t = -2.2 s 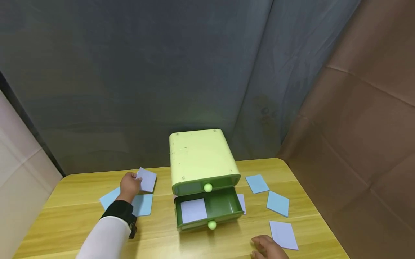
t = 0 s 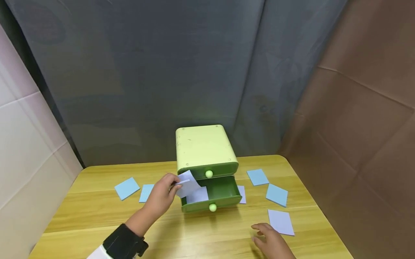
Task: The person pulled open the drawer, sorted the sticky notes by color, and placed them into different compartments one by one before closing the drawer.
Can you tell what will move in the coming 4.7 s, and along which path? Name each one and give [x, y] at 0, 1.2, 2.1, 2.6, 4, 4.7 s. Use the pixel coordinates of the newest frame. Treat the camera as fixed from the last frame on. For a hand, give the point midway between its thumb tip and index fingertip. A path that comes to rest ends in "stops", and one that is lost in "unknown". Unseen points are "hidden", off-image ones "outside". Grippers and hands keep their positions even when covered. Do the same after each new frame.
purple sticky note pad: [187, 184] [203, 192] [202, 193] [199, 194] stops
left hand: [185, 186] [205, 188] [204, 190] [197, 190] [158, 197] [162, 202]
right hand: [255, 234] [259, 236] [265, 231] [275, 225] [277, 220] [277, 219]

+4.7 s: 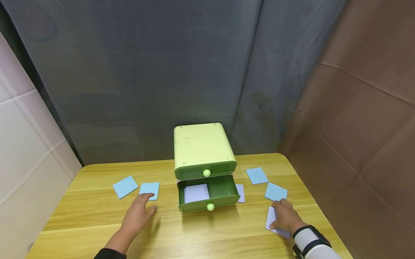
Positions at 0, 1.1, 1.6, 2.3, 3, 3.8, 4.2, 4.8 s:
purple sticky note pad: [276, 222] [274, 221] [271, 217] [253, 186] [224, 185] [218, 190] stops
left hand: [160, 201] [161, 204] [159, 207] [158, 209] stops
right hand: [276, 218] [277, 212] [275, 207] [260, 181] [231, 183] [221, 186] stops

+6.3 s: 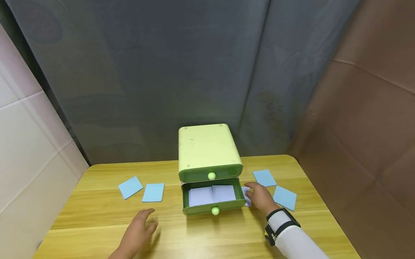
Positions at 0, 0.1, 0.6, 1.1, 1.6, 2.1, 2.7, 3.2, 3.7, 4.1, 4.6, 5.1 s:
purple sticky note pad: [247, 196] [248, 197] [247, 200] [247, 203] [247, 207] [247, 206] [247, 204] [248, 202] [252, 200] [253, 196] [255, 187] [244, 184]

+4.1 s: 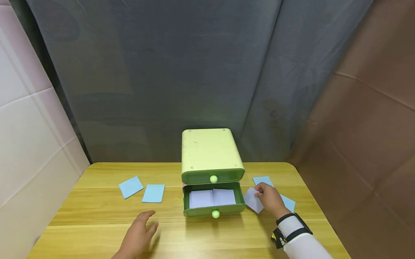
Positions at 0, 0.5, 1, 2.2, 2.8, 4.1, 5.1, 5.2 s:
purple sticky note pad: [254, 200] [257, 191] [248, 187] [226, 196] stops
left hand: [161, 218] [161, 218] [160, 219] [159, 220] [159, 220] [160, 218] [166, 195] [168, 192]
right hand: [261, 193] [266, 186] [257, 183] [232, 191] [230, 191] [227, 190] [238, 188] [243, 188]

